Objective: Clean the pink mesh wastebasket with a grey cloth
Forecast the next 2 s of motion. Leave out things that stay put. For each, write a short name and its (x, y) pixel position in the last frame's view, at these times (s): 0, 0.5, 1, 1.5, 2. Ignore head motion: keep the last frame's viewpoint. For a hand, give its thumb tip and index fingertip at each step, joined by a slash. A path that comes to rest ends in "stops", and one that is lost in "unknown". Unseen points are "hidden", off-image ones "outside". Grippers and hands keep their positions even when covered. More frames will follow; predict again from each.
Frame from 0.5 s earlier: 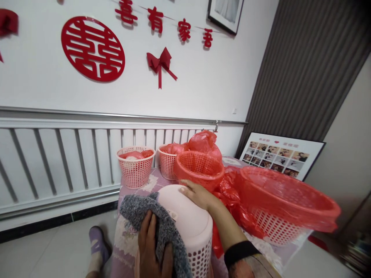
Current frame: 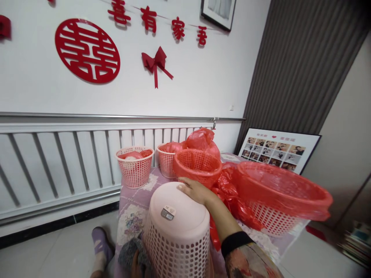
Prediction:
pink mesh wastebasket: (179, 233) (182, 230) (180, 226) (177, 229) (172, 224)
grey cloth: (154, 217) (153, 212) (151, 209) (151, 210) (144, 215)
right hand: (178, 186)/(177, 178) (179, 184)/(179, 177) (179, 184)/(179, 176) (192, 198)/(194, 184) (176, 182)/(179, 173)

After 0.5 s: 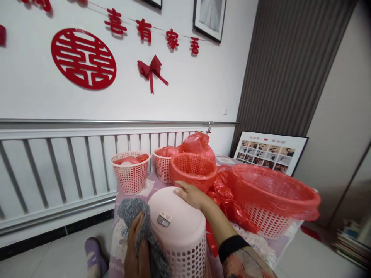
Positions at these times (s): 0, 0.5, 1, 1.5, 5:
pink mesh wastebasket: (179, 236) (176, 232) (173, 236) (168, 231) (163, 233)
grey cloth: (148, 219) (147, 215) (147, 216) (139, 222) hidden
right hand: (174, 189)/(175, 181) (175, 189)/(175, 180) (187, 203)/(189, 188) (171, 187)/(175, 178) (164, 190)/(167, 181)

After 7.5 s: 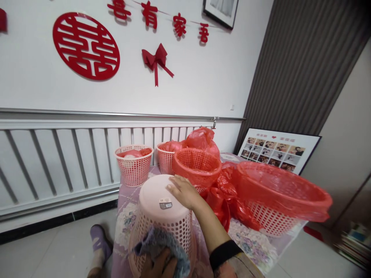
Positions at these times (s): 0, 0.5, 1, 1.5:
grey cloth: (163, 247) (153, 219) (143, 194) (138, 201)

